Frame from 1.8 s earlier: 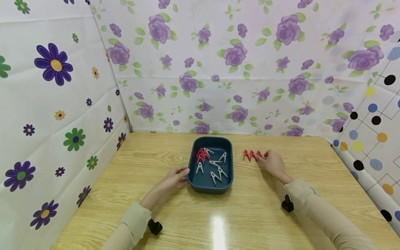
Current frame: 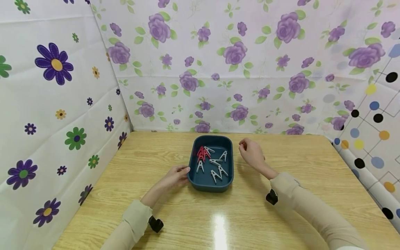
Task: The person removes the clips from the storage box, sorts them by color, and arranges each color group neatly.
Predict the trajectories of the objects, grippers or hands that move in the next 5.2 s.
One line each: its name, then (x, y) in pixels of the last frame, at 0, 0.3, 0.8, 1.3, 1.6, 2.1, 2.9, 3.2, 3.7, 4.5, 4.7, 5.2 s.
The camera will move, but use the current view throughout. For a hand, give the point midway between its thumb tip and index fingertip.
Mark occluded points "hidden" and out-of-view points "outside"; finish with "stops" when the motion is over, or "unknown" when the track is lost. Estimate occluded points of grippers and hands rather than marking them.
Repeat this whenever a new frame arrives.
red clothespin: (206, 153) (206, 153) (206, 153) (206, 153) (206, 153) (206, 153) (206, 154) (208, 157) (208, 158) (209, 148) (210, 145) (214, 144)
right hand: (237, 144) (231, 143) (224, 143) (215, 148) (211, 151) (206, 154) (204, 159) (208, 161) (209, 161) (208, 150) (208, 147) (212, 147)

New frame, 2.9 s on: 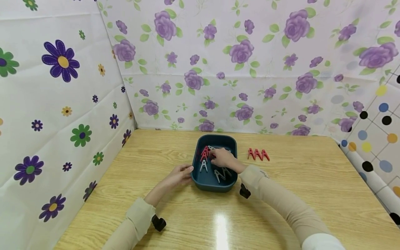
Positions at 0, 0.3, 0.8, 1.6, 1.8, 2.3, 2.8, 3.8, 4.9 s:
red clothespin: (209, 153) (211, 157) (212, 158) (213, 147) (214, 144) (218, 144) (221, 145) (224, 145) (233, 145)
right hand: (208, 159) (212, 161) (212, 160) (212, 149) (212, 147) (216, 147) (220, 147) (223, 146) (231, 146)

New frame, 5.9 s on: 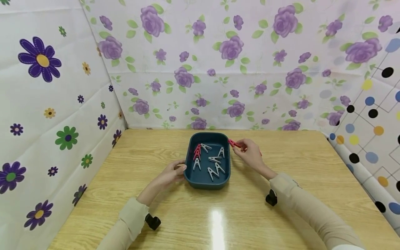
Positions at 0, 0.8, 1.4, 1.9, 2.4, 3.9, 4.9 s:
red clothespin: (234, 144) (241, 146) (246, 147) (251, 146) (254, 147) (265, 149) (265, 151)
right hand: (231, 146) (238, 148) (242, 148) (246, 148) (250, 148) (261, 154) (266, 155)

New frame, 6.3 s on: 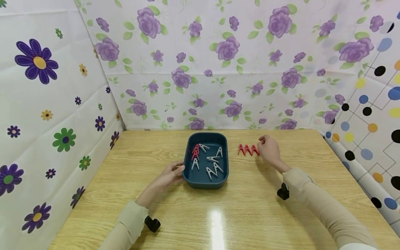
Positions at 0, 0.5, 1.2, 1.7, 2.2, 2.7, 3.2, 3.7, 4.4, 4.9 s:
right hand: (255, 140) (248, 141) (241, 140) (236, 138) (230, 137) (223, 135) (219, 136) (214, 138) (206, 141) (203, 143)

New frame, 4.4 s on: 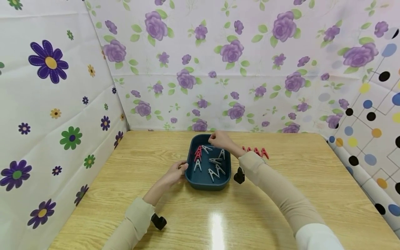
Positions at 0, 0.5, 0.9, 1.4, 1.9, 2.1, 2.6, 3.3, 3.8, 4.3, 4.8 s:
red clothespin: (199, 149) (199, 149) (199, 149) (197, 152) (200, 154) (201, 155) (201, 155) (201, 156) (203, 153) (206, 148) (210, 144)
right hand: (209, 142) (206, 144) (200, 147) (194, 153) (200, 158) (203, 156) (203, 157) (203, 157) (204, 155) (209, 150) (211, 147)

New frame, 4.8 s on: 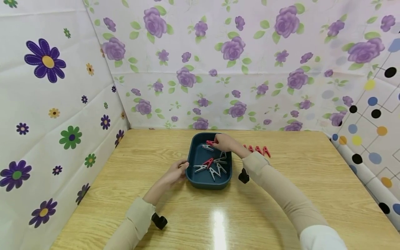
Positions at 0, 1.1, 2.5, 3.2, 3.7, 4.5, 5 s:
red clothespin: (211, 143) (216, 140) (227, 139) (237, 141) (241, 143) (246, 144) (250, 145)
right hand: (212, 146) (215, 142) (224, 141) (234, 142) (238, 144) (242, 146) (245, 147)

